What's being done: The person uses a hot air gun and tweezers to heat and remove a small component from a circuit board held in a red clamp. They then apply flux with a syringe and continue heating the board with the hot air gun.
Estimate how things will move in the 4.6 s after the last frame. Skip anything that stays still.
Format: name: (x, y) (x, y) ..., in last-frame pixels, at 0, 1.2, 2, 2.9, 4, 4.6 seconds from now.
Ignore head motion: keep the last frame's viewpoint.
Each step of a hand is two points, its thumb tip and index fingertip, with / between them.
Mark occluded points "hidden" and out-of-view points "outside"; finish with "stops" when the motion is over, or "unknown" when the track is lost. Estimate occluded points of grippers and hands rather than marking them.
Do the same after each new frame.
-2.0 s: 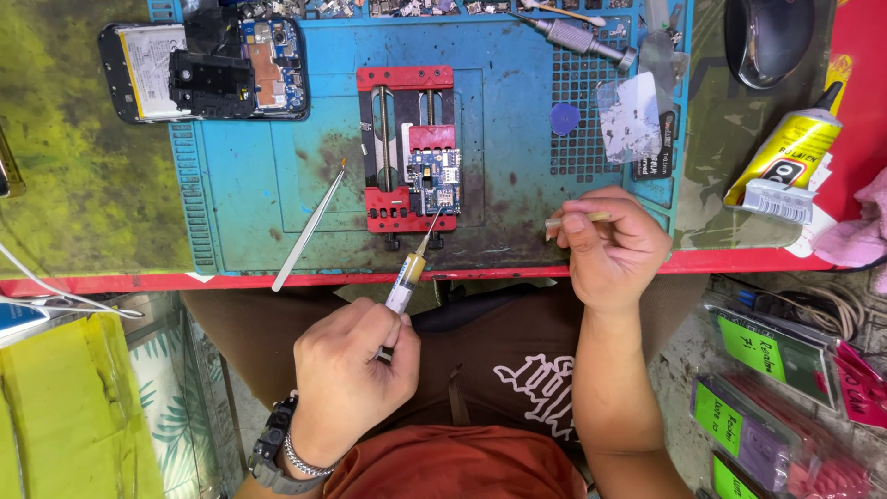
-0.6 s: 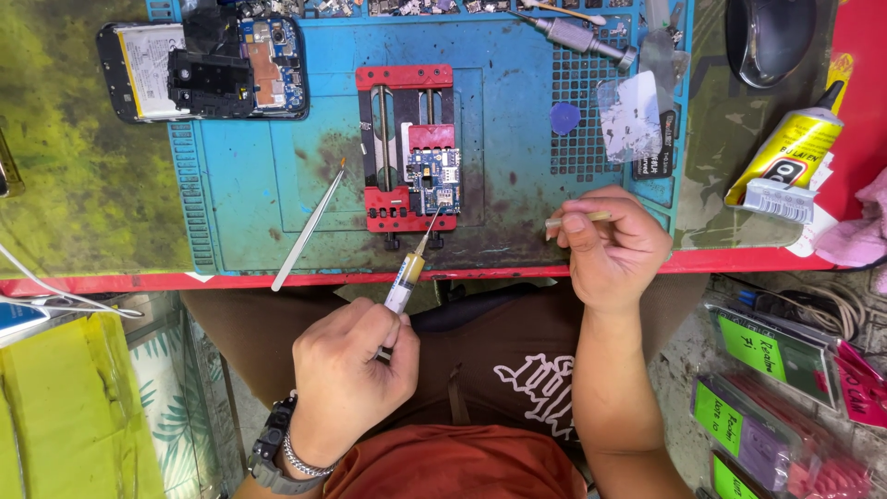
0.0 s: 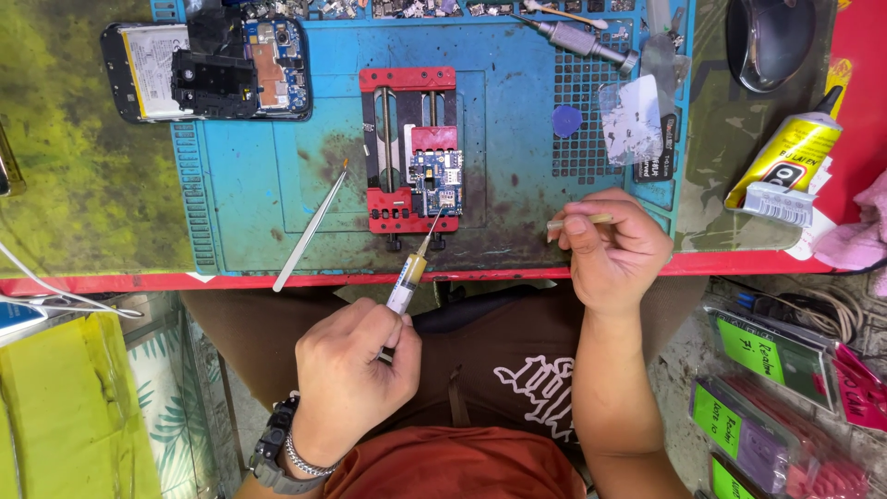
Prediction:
flux syringe: (405, 288) (408, 289) (402, 289) (342, 285) (264, 176) (226, 311)
syringe needle cap: (581, 220) (579, 221) (579, 221) (577, 219) (571, 206) (489, 242)
left hand: (397, 316)/(385, 350) (403, 313)/(389, 351) (397, 315)/(382, 353) (351, 312)/(329, 348) (267, 191)/(269, 162) (244, 310)/(247, 280)
right hand: (572, 219)/(575, 212) (571, 219)/(575, 210) (572, 219)/(575, 210) (572, 214)/(574, 208) (575, 193)/(575, 189) (504, 238)/(498, 227)

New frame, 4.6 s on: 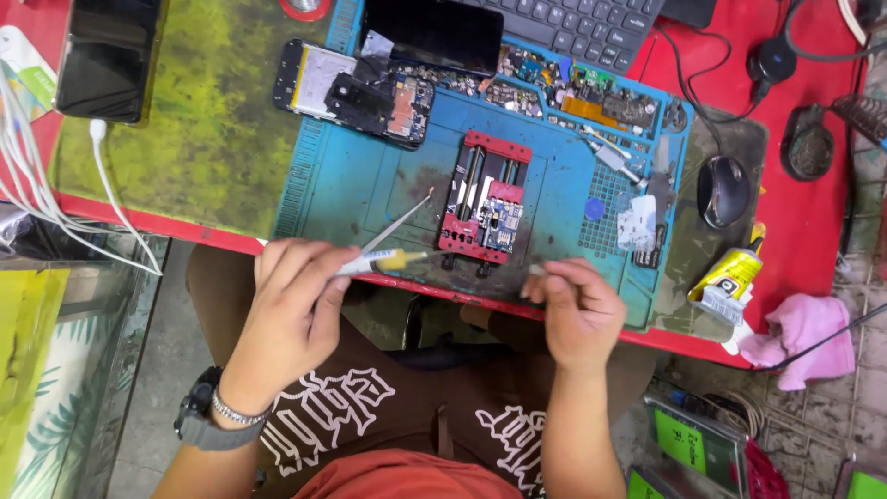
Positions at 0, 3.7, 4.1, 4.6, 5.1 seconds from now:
flux syringe: (363, 265) (310, 208) stops
syringe needle cap: (549, 273) (382, 172) stops
metal tweezers: (395, 225) (411, 250) (409, 259) (437, 300) (410, 265)
black hot air gun: hidden (753, 202) (703, 120) (684, 147) (663, 146)
left hand: (343, 277)/(360, 252) (436, 250)/(435, 230) (434, 247)/(437, 230) (459, 269)/(467, 263) (446, 257)/(438, 250)
right hand: (550, 277)/(547, 268) (874, 183)/(820, 173) (737, 130)/(649, 119) (678, 187)/(618, 140) (678, 168)/(616, 131)

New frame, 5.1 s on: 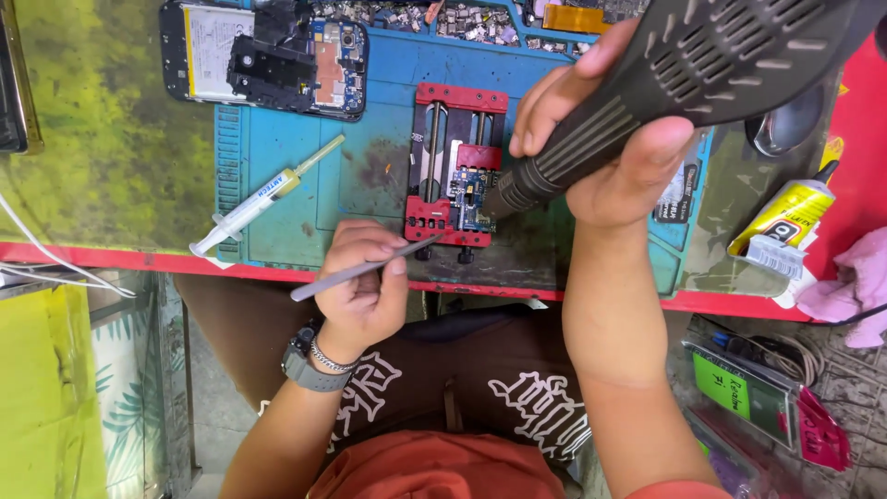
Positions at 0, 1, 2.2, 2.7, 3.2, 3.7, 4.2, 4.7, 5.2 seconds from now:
metal tweezers: (366, 268) (330, 248) (336, 247) stops
black hot air gun: (651, 94) (660, 133) (668, 117) (670, 112) (664, 110) (658, 110) (642, 121) (645, 153) (662, 131)
left hand: (399, 258)/(387, 252) (363, 247)/(351, 234) (366, 247)/(354, 235) (370, 247)/(359, 235) stops
right hand: (672, 135)/(584, 74) (632, 218)/(556, 116) (646, 188)/(562, 100) (651, 177)/(569, 95) (636, 182)/(556, 101) (626, 191)/(549, 105) (602, 208)/(527, 124) (591, 265)/(527, 149) (606, 216)/(545, 119)

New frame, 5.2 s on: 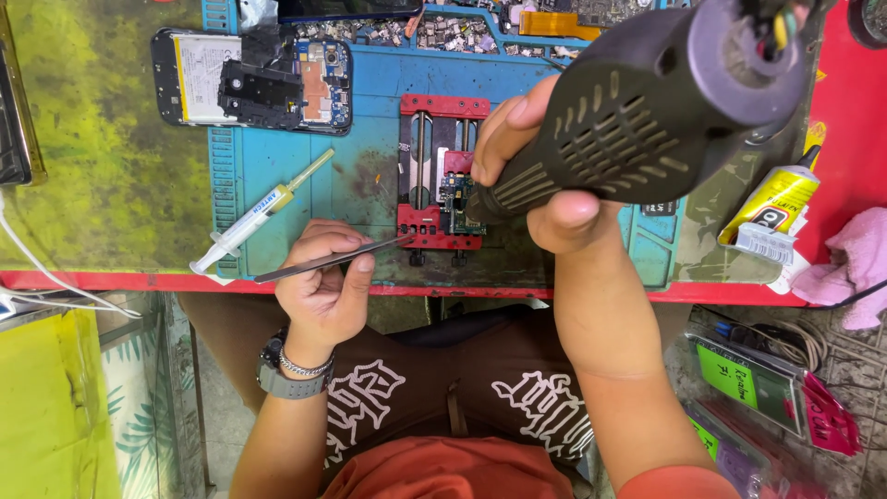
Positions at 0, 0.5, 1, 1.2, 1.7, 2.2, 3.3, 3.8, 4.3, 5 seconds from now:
black hot air gun: (624, 128) (615, 109) (625, 104) (632, 104) (635, 114) (619, 109) (623, 109) (607, 117) (617, 116) (604, 117)
right hand: (575, 212)/(516, 123) (576, 183)/(518, 106) (584, 180)/(519, 107) (589, 181)/(523, 107) (588, 191)/(526, 108) (577, 186)/(510, 117) (576, 179)/(520, 106) (561, 195)/(507, 116) (570, 193)/(512, 113) (557, 190)/(505, 112)

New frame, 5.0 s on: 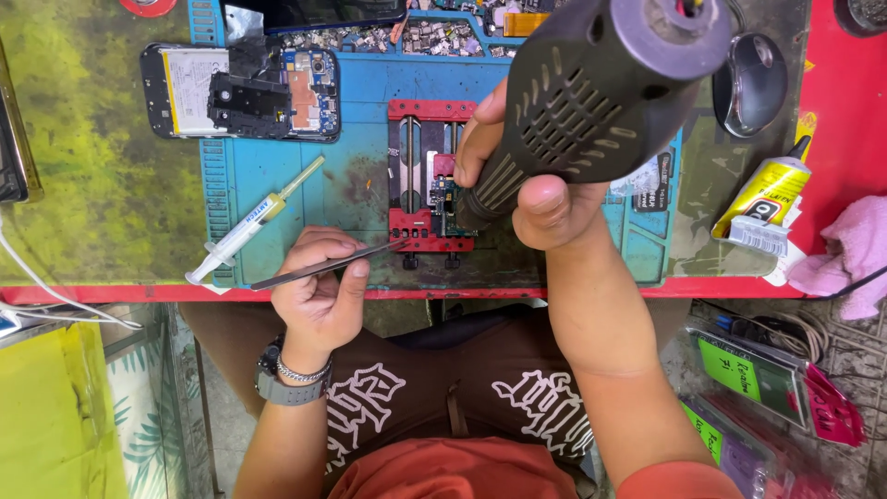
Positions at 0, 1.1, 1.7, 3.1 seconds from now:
right hand: (534, 190)/(484, 114) (535, 197)/(480, 118) (528, 189)/(488, 114) (528, 208)/(479, 119)

